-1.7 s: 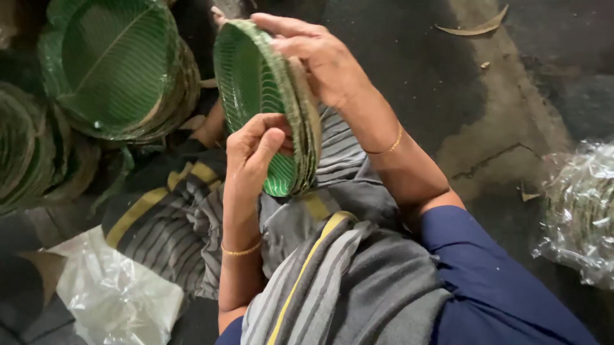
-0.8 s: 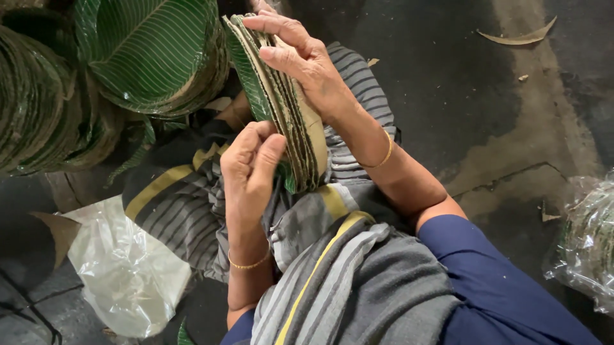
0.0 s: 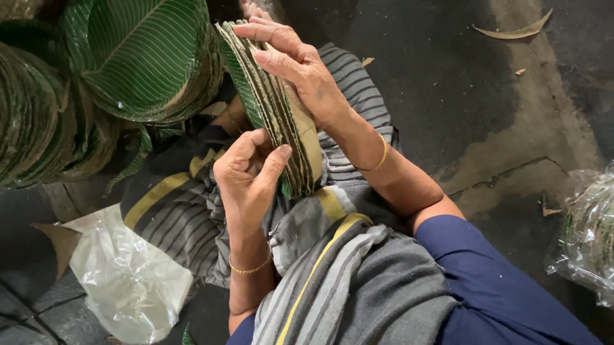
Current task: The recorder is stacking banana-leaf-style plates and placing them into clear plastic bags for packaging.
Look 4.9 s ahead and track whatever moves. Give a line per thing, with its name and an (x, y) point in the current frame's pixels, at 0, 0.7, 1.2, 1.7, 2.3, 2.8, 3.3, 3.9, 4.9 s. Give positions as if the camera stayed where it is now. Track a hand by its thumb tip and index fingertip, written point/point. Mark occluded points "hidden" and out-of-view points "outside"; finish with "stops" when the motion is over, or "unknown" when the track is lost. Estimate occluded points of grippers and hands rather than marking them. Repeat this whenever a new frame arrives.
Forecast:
stack of green leaf-pattern plates: (272, 107) (264, 114) (356, 88) (336, 97) (301, 113) stops
clear plastic bag: hidden hidden hidden (136, 300) (161, 242) (186, 214) (153, 220) (141, 203) (197, 84)
left hand: (286, 149)/(276, 145) (293, 160)/(285, 147) (161, 244)/(152, 246) (130, 297)/(134, 297) (164, 237)/(146, 233) (127, 258)/(139, 257) (111, 232)/(104, 236) (110, 172)/(101, 172) (196, 6)/(173, 3)
right hand: (261, 58)/(238, 34) (264, 74)/(238, 40) (382, 115)/(363, 95) unknown

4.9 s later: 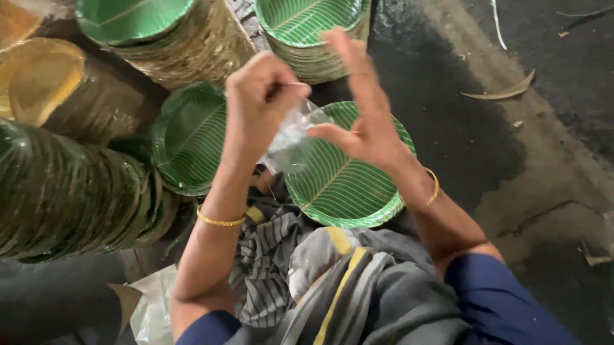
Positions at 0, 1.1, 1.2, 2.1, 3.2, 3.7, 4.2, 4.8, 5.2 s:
stack of green leaf-pattern plates: (347, 168) (347, 168) (347, 168) (374, 155) (392, 148) (408, 146) hidden hidden hidden
clear plastic bag: (293, 134) (285, 41) (314, 55) (369, 99) (376, 157) (393, 140) hidden hidden hidden
bunch of green leaf-pattern plates: (309, 14) (309, 14) (309, 14) (309, 14) (309, 14) (309, 14) (309, 14) outside outside
left hand: (295, 86)/(282, 86) (225, 55)/(223, 42) (239, 71)/(250, 63) (303, 136)/(303, 142) (302, 168)/(295, 178) unknown

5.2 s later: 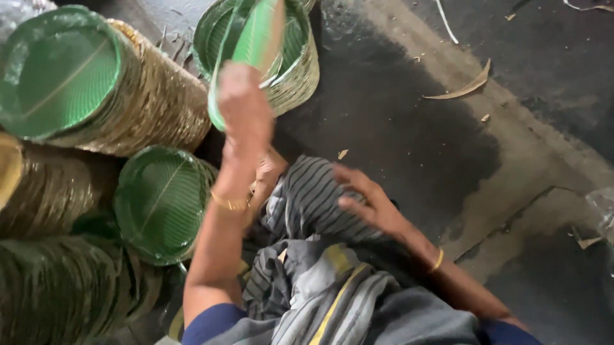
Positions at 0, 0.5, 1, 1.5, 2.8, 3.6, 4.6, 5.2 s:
bunch of green leaf-pattern plates: (248, 56) (284, 159) (345, 150) (363, 156) (224, 170) (322, 156) (338, 162) (344, 168)
bunch of green leaf-pattern plates: (161, 204) (161, 204) (161, 204) (161, 204) (188, 219) (317, 156) hidden hidden
left hand: (259, 87)/(260, 84) (316, 205)/(313, 207) (310, 228)/(305, 229) (235, 204)/(226, 195) (239, 195)/(234, 191) (351, 204)/(353, 200) (375, 194)/(368, 157) (376, 206)/(377, 164)
right hand: (342, 203)/(338, 169) (307, 178)/(302, 143) (410, 131)/(409, 93) (413, 173)/(402, 145) (269, 185)/(260, 159) (371, 142)/(362, 123) (377, 133)/(376, 137) (386, 137)/(385, 136)

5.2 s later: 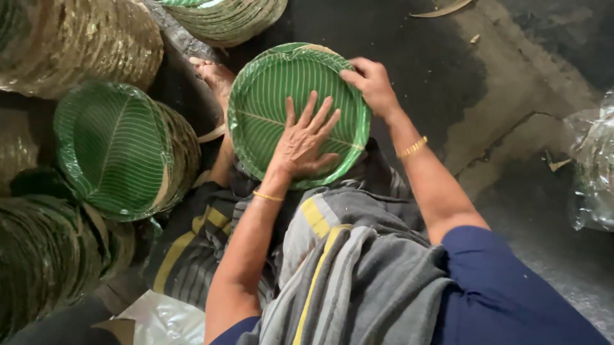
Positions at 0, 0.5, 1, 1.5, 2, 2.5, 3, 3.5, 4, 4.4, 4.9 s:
bunch of green leaf-pattern plates: (298, 115) (280, 118) (277, 116) (278, 117) (277, 133) (289, 150) (283, 158) (264, 168) (260, 170) stops
curved green plate offcut: hidden hidden hidden hidden hidden outside (309, 41) (401, 145) stops
left hand: (337, 157)/(335, 108) (334, 128)/(300, 88) (333, 126)/(297, 88) (332, 130)/(298, 90) (283, 103)/(243, 80) (261, 84)/(243, 82) (298, 39)/(298, 27) (218, 9)/(205, 3) (189, 0)/outside (177, 14)/(179, 3) outside
right hand: (345, 74)/(344, 74) (334, 85)/(339, 61) (313, 79)/(313, 64) (320, 70)/(321, 57) (329, 93)/(318, 83) (343, 143)/(327, 129) (331, 174)/(323, 163) (315, 178)/(306, 169) stops

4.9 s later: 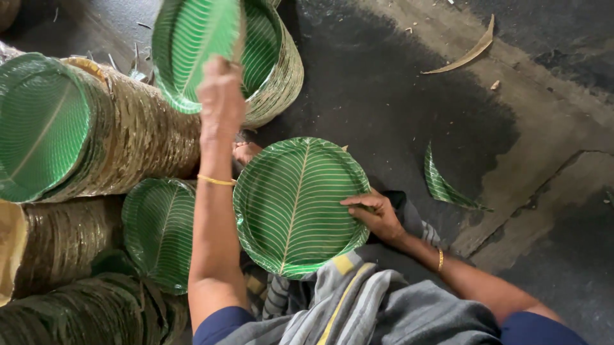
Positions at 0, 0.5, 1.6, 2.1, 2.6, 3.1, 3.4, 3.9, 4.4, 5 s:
bunch of green leaf-pattern plates: (302, 206) (302, 203) (327, 183) (272, 179) (267, 180) (261, 180) (261, 181) (262, 181) (262, 180) (261, 186)
bunch of green leaf-pattern plates: (197, 48) (194, 43) (283, 176) (215, 225) (219, 227) (200, 229) (207, 224) (212, 223) (214, 227) (203, 234)
left hand: (230, 77)/(231, 70) (189, 79)/(174, 61) (342, 241)/(333, 226) (279, 223)/(274, 213) (234, 261)/(230, 247) (273, 228)/(269, 225) (276, 228)/(274, 222) (280, 231)/(278, 228) (273, 239)/(270, 238) (284, 231)/(278, 236)
right hand: (352, 213)/(344, 204) (352, 210)/(345, 201) (370, 181)/(359, 155) (293, 211)/(275, 190) (287, 229)/(273, 189) (282, 254)/(269, 196) (281, 251)/(270, 198) (285, 253)/(274, 199) (288, 232)/(276, 196) (293, 251)/(274, 201)

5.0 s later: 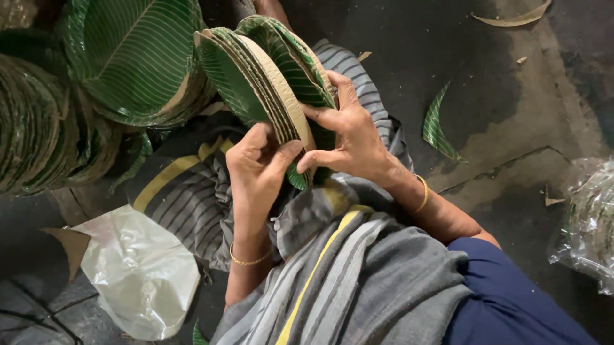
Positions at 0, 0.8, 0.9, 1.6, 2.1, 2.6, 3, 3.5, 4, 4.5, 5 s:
bunch of green leaf-pattern plates: (291, 69) (352, 79) (359, 81) (351, 73) (371, 87) (372, 87) (358, 78) (351, 101) (360, 110) (341, 114) (332, 125)
bunch of green leaf-pattern plates: (257, 101) (304, 85) (308, 57) (349, 71) (371, 87) (372, 87) (358, 78) (351, 101) (360, 110) (341, 114) (332, 125)
left hand: (296, 141)/(287, 144) (338, 141)/(338, 114) (328, 137)/(330, 109) (293, 80)/(288, 71) (306, 58)/(298, 54) (312, 91)/(302, 97) (309, 48)/(303, 51) (304, 68)/(295, 84) (313, 115)/(314, 136) (302, 98)/(297, 100) (167, 264)/(164, 269)
right hand: (297, 169)/(297, 99) (360, 107)/(359, 73) (383, 93)/(385, 56) (399, 79)/(402, 62) (312, 112)/(334, 54) (323, 106)/(333, 55) (305, 130)/(307, 71) (296, 141)/(299, 85) (318, 125)/(329, 81) (300, 170)/(298, 113) (299, 160)/(310, 101)

